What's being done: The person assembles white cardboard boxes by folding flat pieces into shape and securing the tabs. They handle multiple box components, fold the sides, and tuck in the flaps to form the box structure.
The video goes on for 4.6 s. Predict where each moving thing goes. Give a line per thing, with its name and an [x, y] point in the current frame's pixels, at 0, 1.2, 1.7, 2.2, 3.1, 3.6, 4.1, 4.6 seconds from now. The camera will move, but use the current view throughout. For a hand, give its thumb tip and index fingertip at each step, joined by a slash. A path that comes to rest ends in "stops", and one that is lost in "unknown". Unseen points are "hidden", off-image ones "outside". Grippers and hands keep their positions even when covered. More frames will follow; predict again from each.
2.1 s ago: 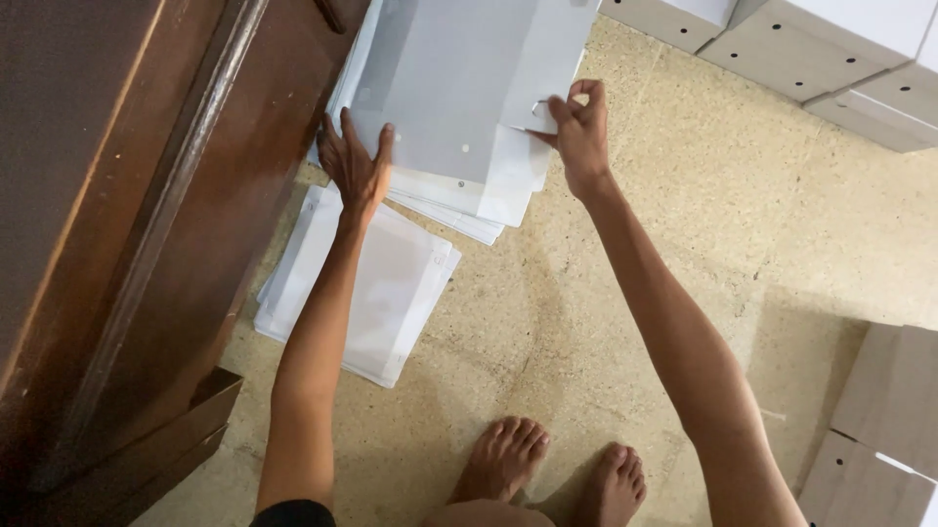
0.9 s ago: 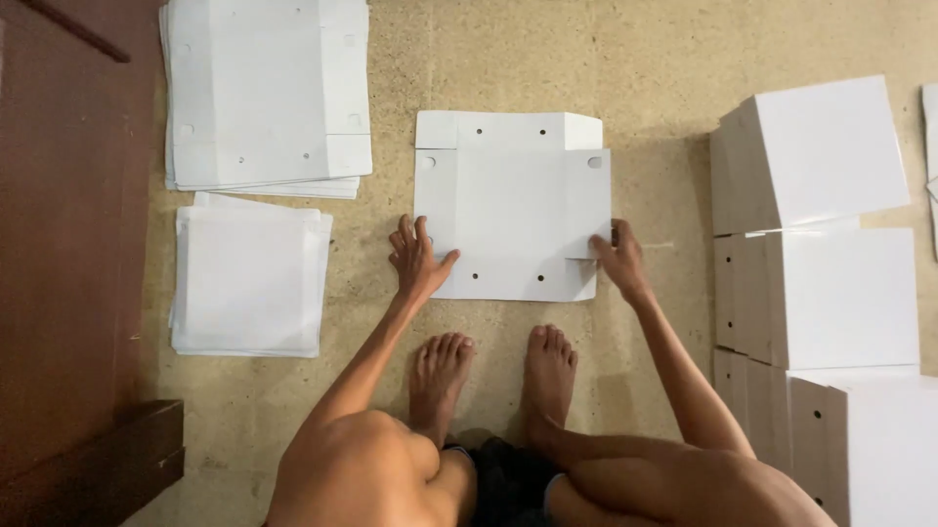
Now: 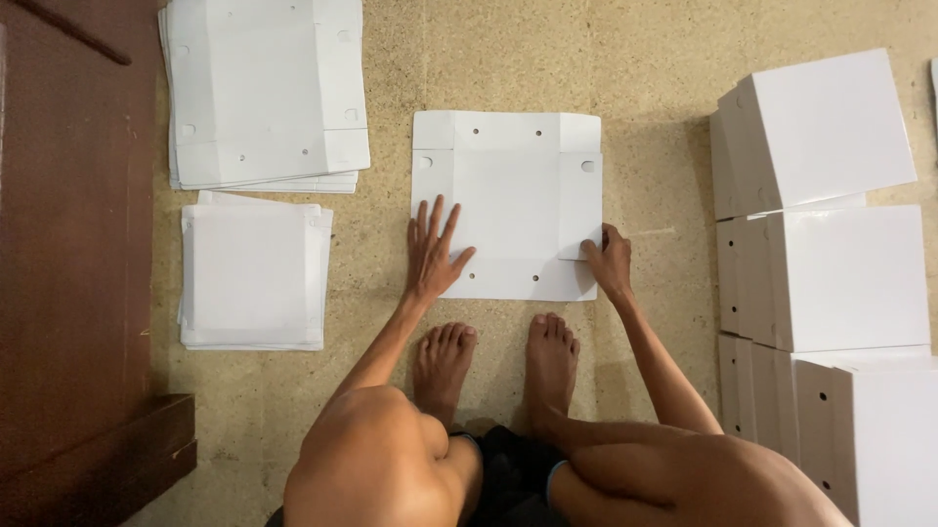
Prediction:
white and grey cardboard box blank: [507, 205] [523, 135] [491, 188] [500, 197] [498, 204] [498, 210] stops
left hand: [472, 246]/[459, 205] [492, 207]/[506, 176] [433, 228]/[411, 209] [434, 231]/[404, 199] [478, 222]/[463, 202] [472, 160]/[449, 133] [473, 215]/[470, 184] [485, 232]/[477, 194]
right hand: [585, 245]/[598, 228] [484, 213]/[484, 171] [553, 237]/[585, 200] [557, 260]/[601, 231] [527, 252]/[536, 235] [521, 249]/[530, 231] [525, 241]/[526, 214] [523, 249]/[512, 200]

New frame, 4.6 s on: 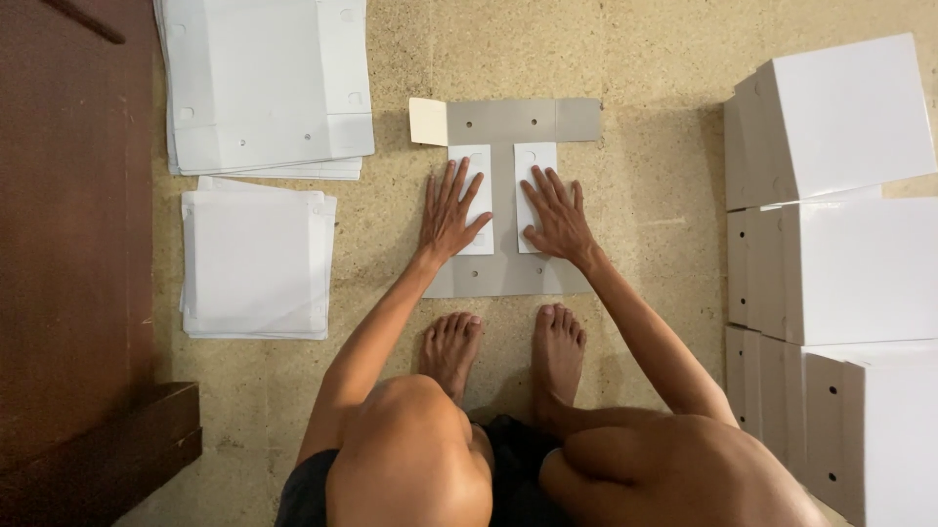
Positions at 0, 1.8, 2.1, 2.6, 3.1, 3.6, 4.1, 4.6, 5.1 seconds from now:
white and grey cardboard box blank: [503, 198] [504, 197] [506, 195] [508, 189] [506, 189] [506, 185] [505, 176] [505, 166] [504, 178]
left hand: [491, 214]/[483, 175] [465, 288]/[446, 262] [473, 291]/[469, 274] [473, 289]/[466, 267] [467, 282]/[442, 247] [430, 202]/[401, 181] [457, 104]/[412, 98] [446, 121]/[452, 86] [459, 118]/[459, 114]
right hand: [529, 231]/[519, 182] [545, 290]/[560, 269] [533, 294]/[535, 274] [534, 293]/[535, 268] [550, 284]/[561, 261] [598, 221]/[606, 208] [551, 116]/[604, 113] [569, 112]/[567, 71] [545, 114]/[534, 101]

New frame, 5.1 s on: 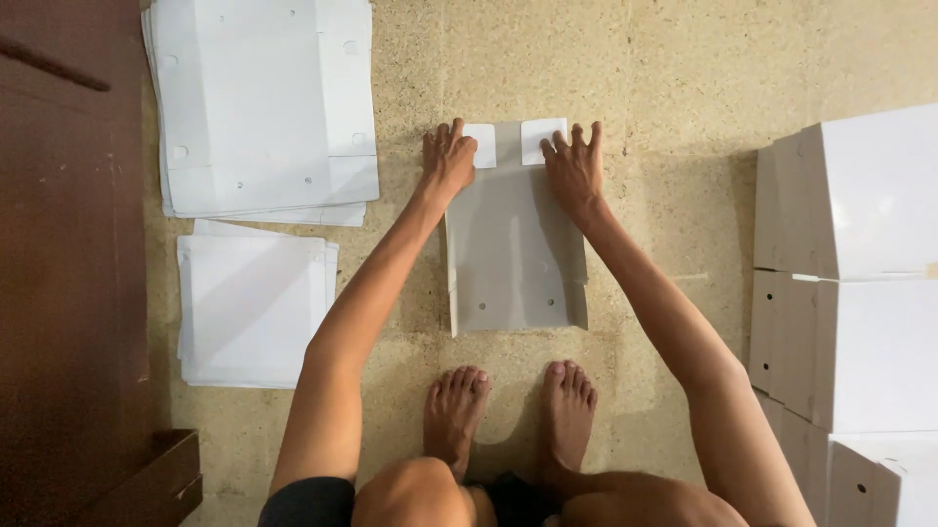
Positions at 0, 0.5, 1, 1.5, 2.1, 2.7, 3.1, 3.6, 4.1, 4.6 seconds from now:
white and grey cardboard box blank: [513, 227] [510, 229] [510, 247] [509, 243] [512, 245] [508, 229] [505, 230] [499, 237] [506, 237] [507, 243]
left hand: [466, 160]/[467, 154] [454, 152]/[465, 126] [459, 171]/[469, 173] [485, 230]/[493, 185] [480, 212]/[493, 179] [469, 149]/[446, 114] [454, 151]/[417, 122] [480, 263]/[465, 224] [490, 258]/[478, 227] [444, 269]/[427, 245]
right hand: [559, 163]/[547, 147] [549, 157]/[540, 121] [549, 176]/[541, 167] [539, 211]/[527, 186] [541, 208]/[528, 182] [544, 142]/[569, 103] [583, 115]/[591, 108] [547, 253]/[555, 216] [536, 266]/[536, 228] [606, 276]/[602, 263]

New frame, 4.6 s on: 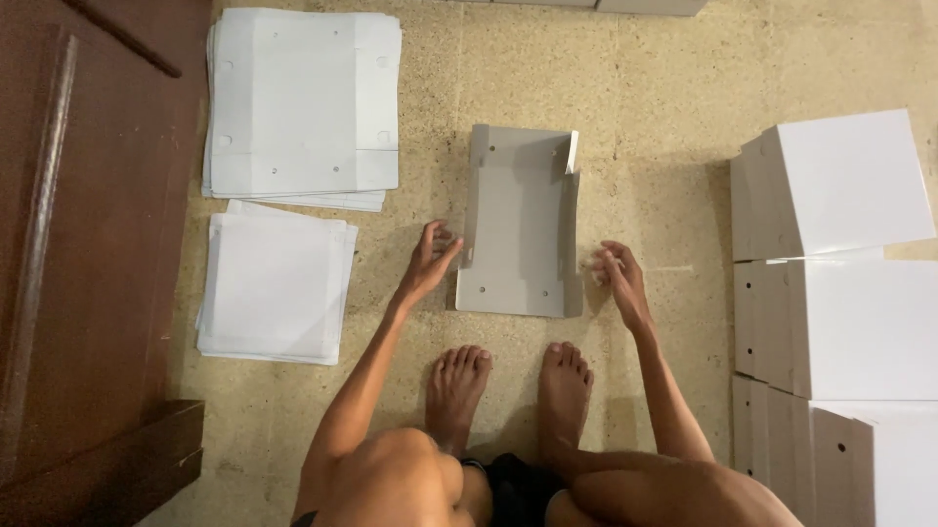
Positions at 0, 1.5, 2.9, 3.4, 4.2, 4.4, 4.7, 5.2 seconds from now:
left hand: [462, 239]/[445, 224] [473, 246]/[471, 222] [476, 259]/[464, 249] [462, 266]/[457, 262] [452, 272]/[444, 263] [455, 273]/[445, 267] [457, 274]/[448, 269] [465, 277]/[452, 272]
right hand: [608, 251]/[603, 245] [572, 259]/[574, 240] [468, 304]/[473, 285] [468, 294]/[467, 277] [469, 293]/[461, 278] [469, 294]/[459, 279] [468, 294]/[458, 278] [468, 296]/[467, 271]

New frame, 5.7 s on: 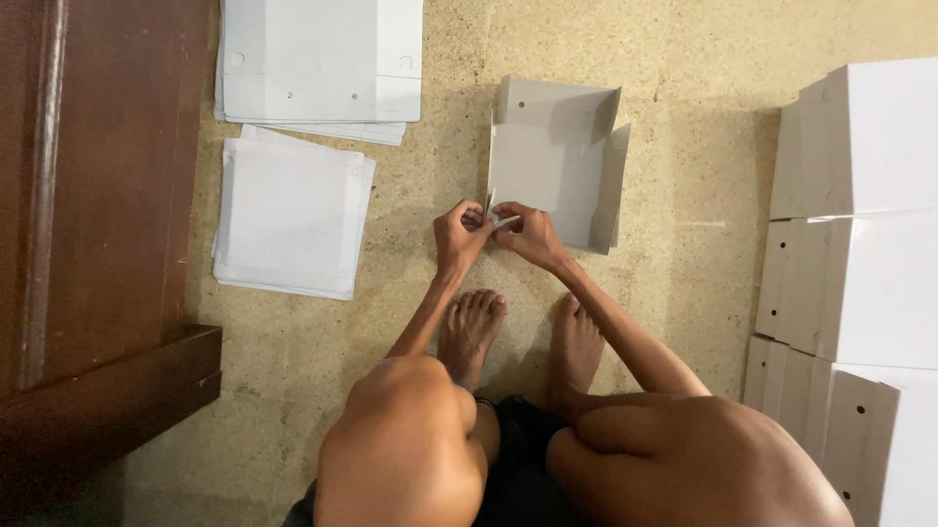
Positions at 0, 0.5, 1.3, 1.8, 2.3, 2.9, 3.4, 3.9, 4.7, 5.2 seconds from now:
white and grey cardboard box blank: [554, 167] [553, 166] [555, 170] [559, 169] [547, 172] [548, 171] [547, 169] [539, 169] [538, 174] [532, 176]
left hand: [489, 223]/[483, 215] [493, 221]/[485, 217] [490, 222]/[481, 212] [583, 243]/[598, 210] [592, 260]/[595, 238] [590, 250]/[592, 239] [588, 252]/[594, 243] [585, 254]/[590, 243] [584, 260]/[584, 248] [566, 270]/[556, 265]
right hand: [493, 240]/[493, 212] [491, 241]/[491, 218] [563, 246]/[559, 240] [624, 217]/[638, 208] [601, 234]/[601, 228] [605, 238]/[604, 224] [603, 241]/[602, 225] [592, 245]/[592, 227] [592, 246]/[593, 231] [573, 262]/[574, 246]

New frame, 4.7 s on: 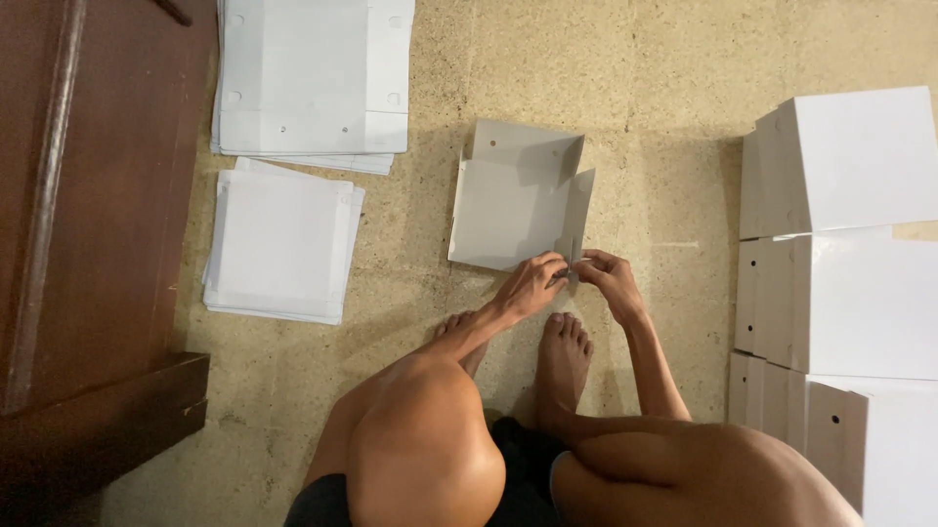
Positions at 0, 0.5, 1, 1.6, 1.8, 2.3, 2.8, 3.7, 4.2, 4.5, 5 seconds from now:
white and grey cardboard box blank: [519, 201] [513, 202] [530, 213] [533, 215] [545, 226] [543, 212] [531, 213] [538, 197] [540, 198] [538, 197] [541, 205]
left hand: [566, 281]/[566, 269] [549, 291]/[539, 286] [500, 281]/[502, 277] [504, 276]/[499, 277] [492, 269]/[495, 263] [513, 299]/[475, 251] [483, 283]/[467, 278] [487, 252]/[472, 245] [483, 244]/[475, 227] [496, 236]/[497, 240] [507, 246]/[498, 252]
right hand: [573, 268]/[573, 253] [555, 283]/[555, 268] [530, 279]/[527, 281] [542, 277]/[542, 269] [523, 300]/[519, 282] [607, 253]/[643, 221] [586, 265]/[594, 260] [552, 246]/[556, 232] [534, 255]/[526, 242] [534, 254]/[527, 247] [545, 270]/[546, 259]

